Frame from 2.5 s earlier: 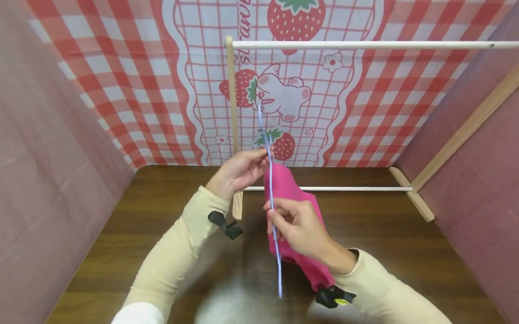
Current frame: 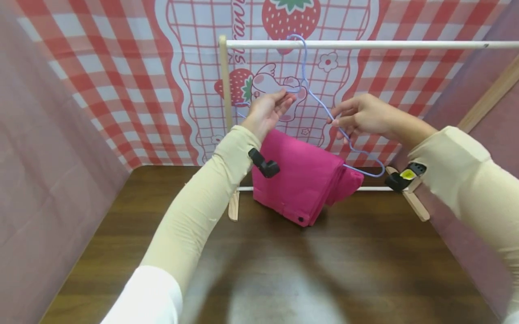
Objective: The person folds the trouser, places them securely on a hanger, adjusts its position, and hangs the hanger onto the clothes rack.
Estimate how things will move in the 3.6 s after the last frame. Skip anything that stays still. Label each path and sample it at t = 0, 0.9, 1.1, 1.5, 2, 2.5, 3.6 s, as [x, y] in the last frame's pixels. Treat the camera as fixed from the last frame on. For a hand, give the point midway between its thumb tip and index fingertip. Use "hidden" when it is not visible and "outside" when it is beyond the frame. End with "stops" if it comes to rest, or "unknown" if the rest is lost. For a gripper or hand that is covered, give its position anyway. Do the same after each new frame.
light purple wire hanger: [312, 112] [347, 111] [356, 109] stops
folded pink trousers: [302, 176] [332, 178] [340, 176] [342, 174] [340, 174] [334, 173] [334, 173]
left hand: [293, 91] [331, 95] [339, 95] [341, 97] [338, 99] [312, 108] unknown
right hand: [335, 123] [375, 121] [384, 117] [387, 118] [388, 118] [379, 126] unknown

